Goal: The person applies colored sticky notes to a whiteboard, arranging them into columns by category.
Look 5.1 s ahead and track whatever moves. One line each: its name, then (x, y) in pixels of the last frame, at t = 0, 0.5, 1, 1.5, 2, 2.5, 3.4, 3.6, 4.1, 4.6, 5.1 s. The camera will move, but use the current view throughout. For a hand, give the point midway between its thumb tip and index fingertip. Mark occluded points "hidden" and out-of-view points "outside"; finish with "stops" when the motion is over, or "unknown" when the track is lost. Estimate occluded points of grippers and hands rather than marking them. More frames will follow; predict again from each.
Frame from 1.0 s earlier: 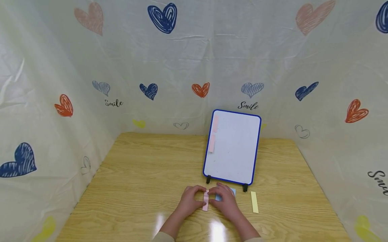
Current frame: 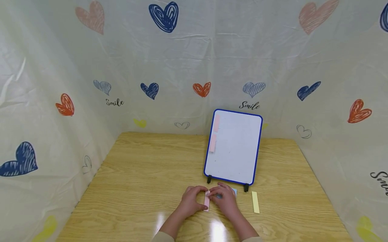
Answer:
narrow pink sticky note: (208, 195) (210, 192) (213, 189) (214, 188) (211, 187) (213, 184) (208, 178) (208, 177) (210, 171) (210, 167) (210, 164)
left hand: (206, 201) (206, 201) (206, 201) (206, 200) (206, 189) (208, 185) (207, 174) (207, 171) (208, 168) (208, 167) (208, 164)
right hand: (207, 199) (209, 196) (210, 194) (212, 190) (212, 188) (211, 188) (209, 175) (209, 172) (210, 166) (212, 163) (212, 166)

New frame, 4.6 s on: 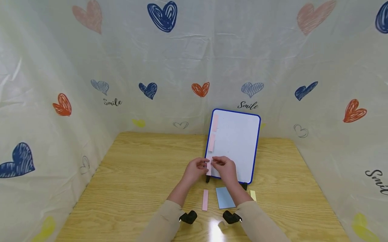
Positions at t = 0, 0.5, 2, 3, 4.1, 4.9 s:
left hand: (207, 167) (206, 164) (205, 165) (204, 166) (214, 184) (217, 196)
right hand: (210, 162) (211, 166) (206, 172) (209, 173) (224, 189) (225, 199)

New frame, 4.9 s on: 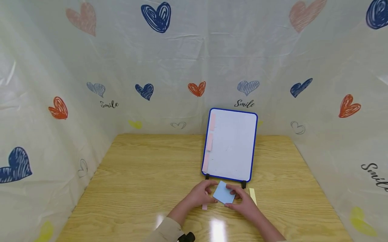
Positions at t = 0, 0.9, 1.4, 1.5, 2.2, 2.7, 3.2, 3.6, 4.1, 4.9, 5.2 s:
square blue sticky note pad: (224, 193) (224, 195) (222, 199) stops
right hand: (224, 197) (223, 200) (221, 204) (221, 204) (225, 202) (224, 202) (224, 202) (224, 202) (224, 201) (226, 203) (227, 201)

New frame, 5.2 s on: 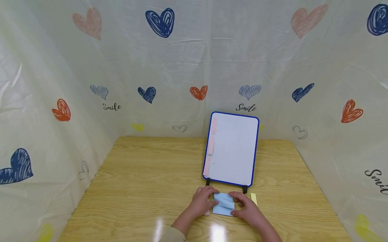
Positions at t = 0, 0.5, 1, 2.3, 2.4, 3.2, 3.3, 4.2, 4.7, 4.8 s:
square blue sticky note: (224, 201) (224, 201) (225, 196) (228, 193) (228, 192) (232, 189) (232, 189) (237, 184) (230, 180) (229, 178)
left hand: (218, 200) (219, 204) (217, 203) (217, 204) (217, 204) (217, 205) (218, 205) (217, 204) (219, 186) (220, 182)
right hand: (228, 205) (229, 204) (230, 204) (233, 200) (234, 199) (236, 195) (236, 195) (241, 190) (238, 184) (241, 181)

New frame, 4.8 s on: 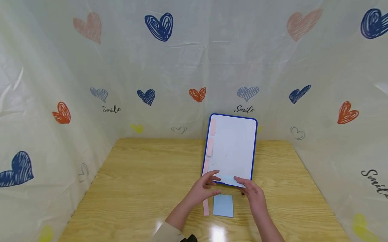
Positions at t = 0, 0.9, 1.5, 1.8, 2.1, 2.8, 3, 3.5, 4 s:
square blue sticky note: (228, 179) (230, 159) (229, 149) (228, 143) (230, 137) (228, 130) stops
left hand: (219, 182) (223, 159) (221, 148) (221, 141) (215, 132) (217, 127) stops
right hand: (240, 182) (235, 164) (234, 148) (235, 142) (237, 136) (234, 129) stops

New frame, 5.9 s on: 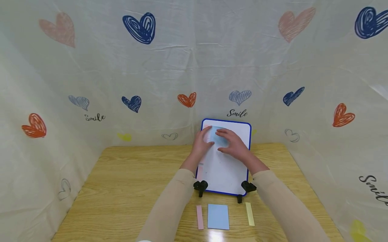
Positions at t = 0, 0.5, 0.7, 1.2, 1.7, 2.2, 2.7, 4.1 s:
right hand: (215, 142) (212, 146) (211, 146) (215, 146) (219, 148) (222, 156) (222, 169) (224, 213)

